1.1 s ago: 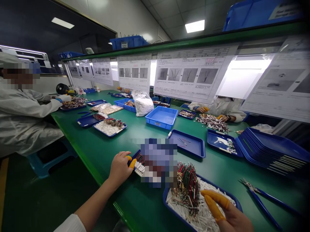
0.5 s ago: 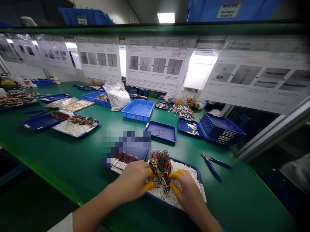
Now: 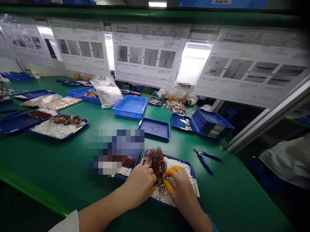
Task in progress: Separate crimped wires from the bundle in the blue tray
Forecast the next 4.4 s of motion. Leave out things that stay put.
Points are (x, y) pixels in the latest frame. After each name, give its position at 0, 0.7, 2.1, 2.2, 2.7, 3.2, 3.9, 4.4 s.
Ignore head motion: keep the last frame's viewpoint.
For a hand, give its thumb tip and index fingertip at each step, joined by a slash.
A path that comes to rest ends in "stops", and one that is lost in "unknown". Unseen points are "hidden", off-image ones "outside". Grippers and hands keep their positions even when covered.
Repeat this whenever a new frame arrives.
thin crimped wire set: hidden (161, 172) (168, 182) (169, 184) (169, 178) (171, 186) (169, 178) (169, 178)
left hand: (150, 185)/(149, 186) (162, 172)/(158, 172) (167, 191)/(164, 196) (168, 193)/(165, 197) (167, 189)/(164, 192) (168, 192)/(162, 198) (166, 182)/(160, 188) (166, 182)/(161, 186)
right hand: (169, 180)/(165, 177) (166, 178)/(164, 173) (174, 172)/(171, 168) (174, 174)/(171, 169) (178, 170)/(176, 168) (177, 172)/(176, 172) (175, 177)/(171, 173) (176, 176)/(174, 176)

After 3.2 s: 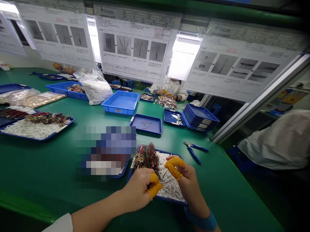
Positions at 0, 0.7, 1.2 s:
thin crimped wire set: (163, 180) (161, 172) (161, 172)
left hand: (160, 185)/(154, 191) (158, 176)/(152, 182) (158, 176)/(153, 180)

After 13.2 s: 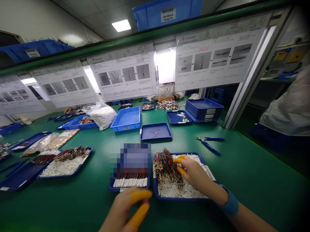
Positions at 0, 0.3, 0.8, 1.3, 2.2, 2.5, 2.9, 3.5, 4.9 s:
thin crimped wire set: hidden hidden (178, 166) (181, 169) (182, 170) (182, 168) (180, 171) (181, 171) (184, 169)
right hand: (181, 168)/(173, 164) (185, 170)/(182, 173) (182, 165)/(177, 159) (181, 166)/(182, 153) (191, 168)/(188, 170) (187, 167)/(187, 164) (182, 174)/(183, 171) (181, 172)/(184, 169) (191, 156)/(190, 153)

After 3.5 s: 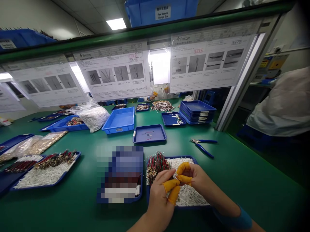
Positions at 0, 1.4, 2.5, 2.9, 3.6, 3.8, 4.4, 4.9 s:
left hand: (176, 186)/(180, 174) (178, 184)/(177, 187) (177, 184)/(176, 187) (178, 184)/(177, 186) (180, 195)/(177, 197) (179, 196)/(177, 200) (176, 188)/(175, 192) (177, 188)/(175, 191)
right hand: (176, 180)/(179, 175) (186, 162)/(185, 158) (186, 164)/(185, 159) (184, 167)/(180, 160) (187, 164)/(183, 161) (185, 165)/(182, 162) (183, 169)/(180, 167) (182, 172)/(177, 167)

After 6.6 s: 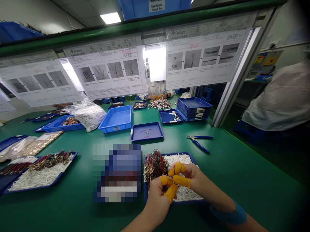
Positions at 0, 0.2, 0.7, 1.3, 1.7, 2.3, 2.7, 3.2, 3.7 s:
thin crimped wire set: (173, 180) (174, 179) (172, 176) (172, 176) (172, 179) (178, 184) (177, 181) (179, 183) (171, 181)
left hand: (179, 187)/(178, 189) (178, 188)/(177, 186) (177, 185)/(174, 187) (176, 183)/(173, 188) (177, 185)/(174, 189) (182, 191)/(188, 195) (177, 188)/(179, 195) (180, 190)/(173, 203) (171, 188)/(171, 189)
right hand: (173, 181)/(170, 177) (173, 175)/(172, 174) (172, 177)/(171, 174) (172, 177)/(177, 182) (171, 178)/(177, 182) (174, 183)/(174, 178) (173, 174)/(176, 178) (176, 171)/(181, 181) (177, 174)/(176, 176)

